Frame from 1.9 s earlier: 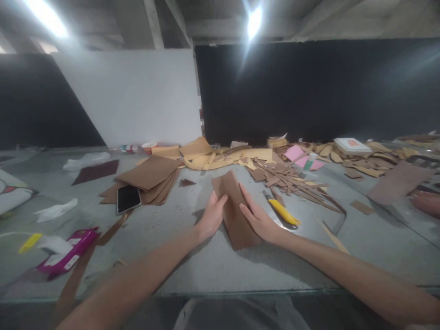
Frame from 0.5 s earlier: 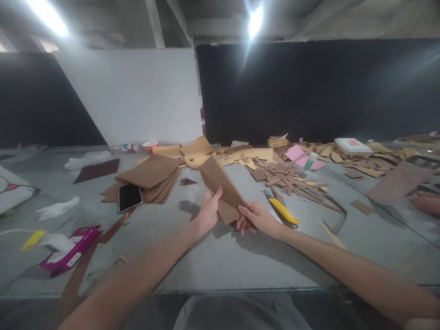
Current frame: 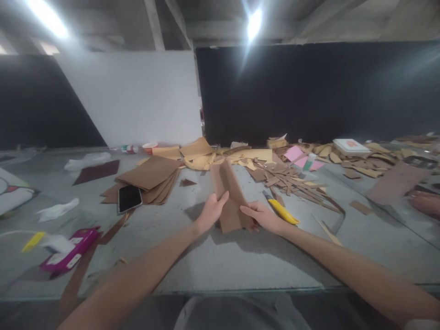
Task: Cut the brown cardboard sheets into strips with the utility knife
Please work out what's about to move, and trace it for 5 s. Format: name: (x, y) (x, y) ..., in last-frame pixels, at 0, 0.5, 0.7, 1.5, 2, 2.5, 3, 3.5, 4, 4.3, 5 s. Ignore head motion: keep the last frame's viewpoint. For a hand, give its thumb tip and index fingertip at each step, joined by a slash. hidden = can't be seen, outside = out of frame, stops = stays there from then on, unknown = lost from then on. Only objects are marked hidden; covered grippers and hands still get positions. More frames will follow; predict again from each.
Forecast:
folded brown cardboard sheets: (232, 196) (237, 208) (238, 208) (242, 221) (238, 217) (238, 212) (233, 202) (225, 194) (227, 185) (238, 190) (249, 200)
left hand: (231, 192)/(229, 195) (240, 204)/(239, 208) (242, 206)/(239, 210) (244, 216)/(239, 214) (243, 213)/(235, 215) (242, 208)/(238, 211) (236, 198)/(235, 203) (226, 188)/(224, 194) (232, 191)/(228, 190) (240, 199)/(236, 195) (248, 213)/(246, 203)
right hand: (239, 206)/(247, 222) (242, 198)/(249, 217) (244, 196)/(249, 214) (261, 180)/(260, 194) (257, 184)/(260, 201) (249, 190)/(254, 205) (239, 200)/(249, 216) (237, 202)/(246, 216) (238, 201)/(246, 214) (243, 195)/(249, 213) (263, 174)/(264, 189)

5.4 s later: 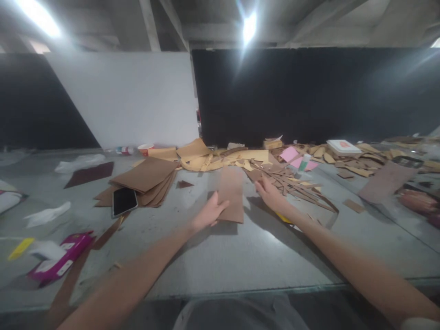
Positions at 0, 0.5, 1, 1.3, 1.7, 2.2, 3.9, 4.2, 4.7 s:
folded brown cardboard sheets: (231, 193) (219, 194) (219, 195) (220, 195) (220, 195) (223, 196) (225, 188) stops
yellow utility knife: (278, 214) (275, 210) (258, 223) (243, 235) (245, 230) hidden (280, 210) stops
left hand: (231, 202)/(228, 195) (215, 198)/(211, 185) (224, 193)/(227, 193) (227, 194)/(227, 194) (228, 195)/(231, 190) (227, 192)/(231, 191) (213, 181)/(215, 180) unknown
right hand: (256, 182)/(256, 188) (271, 210)/(268, 201) unknown

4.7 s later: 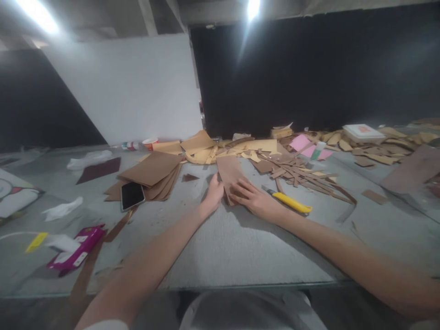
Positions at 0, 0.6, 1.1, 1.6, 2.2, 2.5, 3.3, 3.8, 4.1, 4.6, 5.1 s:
folded brown cardboard sheets: (232, 181) (245, 169) (243, 168) (243, 168) (234, 175) (232, 178) (229, 176) (229, 176) (232, 179) (242, 184) (240, 181)
right hand: (246, 202)/(229, 196) (261, 175)/(258, 175) (260, 175)/(258, 181) (255, 177)/(252, 177) (255, 186)/(249, 167) (254, 195)/(235, 179) (245, 196)/(229, 182) (244, 198)/(228, 183) (244, 192)/(239, 176) (248, 182)/(247, 172) (249, 185)/(254, 166)

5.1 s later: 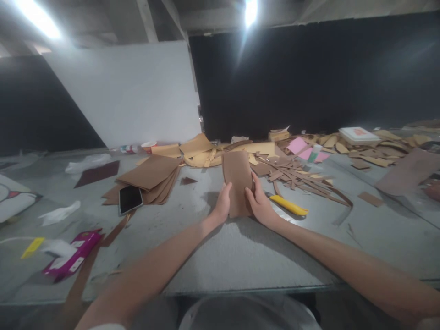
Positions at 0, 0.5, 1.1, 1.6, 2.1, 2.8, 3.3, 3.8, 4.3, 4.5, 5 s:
folded brown cardboard sheets: (238, 184) (243, 187) (252, 203) (249, 209) (248, 209) (249, 209) (249, 208) (243, 199) (244, 200) (247, 201) (249, 207)
right hand: (247, 188)/(251, 169) (251, 181)/(253, 167) (263, 171)/(265, 174) (259, 185)/(253, 179) (259, 186)/(257, 183) (259, 182)/(273, 187) (259, 178)/(275, 187) (267, 190)/(274, 188) (267, 190)/(269, 191) (259, 181)/(268, 190) (258, 183)/(261, 186)

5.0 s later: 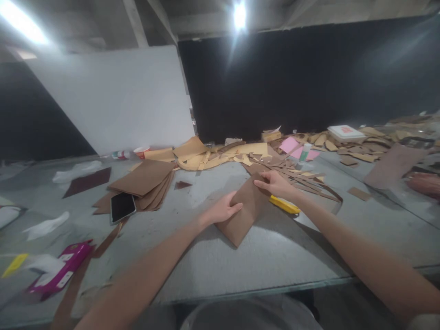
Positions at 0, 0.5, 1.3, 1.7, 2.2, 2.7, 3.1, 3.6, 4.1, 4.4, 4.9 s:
folded brown cardboard sheets: (244, 208) (248, 210) (249, 212) (249, 219) (249, 230) (248, 215) (248, 213) (245, 211) (234, 199) (227, 194) (221, 190)
left hand: (247, 204)/(249, 196) (248, 205)/(248, 195) (248, 205)/(248, 194) (249, 203)/(253, 199) (248, 198)/(250, 206) (238, 189)/(238, 201) (238, 188)/(238, 200) (235, 186)/(234, 199) (224, 180)/(225, 191) (217, 178)/(219, 188) (207, 176)/(211, 184)
right hand: (251, 184)/(255, 187) (251, 174)/(264, 183) (250, 177)/(251, 174) (247, 179)/(249, 177) (241, 185)/(243, 184) (239, 188)/(243, 185) (246, 179)/(245, 187) (249, 175)/(245, 185) (237, 188)/(242, 197) (233, 192)/(238, 202) (230, 196)/(238, 205)

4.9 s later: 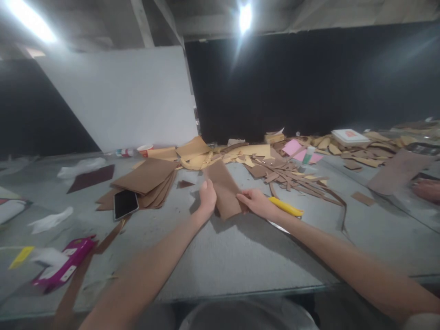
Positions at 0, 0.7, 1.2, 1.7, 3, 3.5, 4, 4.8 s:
folded brown cardboard sheets: (223, 190) (226, 177) (229, 177) (236, 175) (255, 194) (230, 185) (229, 185) (225, 191)
yellow utility knife: (285, 206) (285, 206) (285, 206) (285, 206) (285, 206) (285, 206) (285, 206) (267, 202)
left hand: (210, 176)/(213, 184) (228, 180)/(224, 180) (230, 182)/(226, 178) (233, 182)/(232, 188) (248, 197)/(245, 200) (231, 185)/(228, 191) unknown
right hand: (233, 197)/(240, 206) (236, 194)/(241, 202) (235, 197)/(239, 205) (240, 188)/(243, 202) (272, 164)/(270, 174) (244, 201)/(233, 189) (246, 200)/(232, 194) (263, 202)/(260, 193)

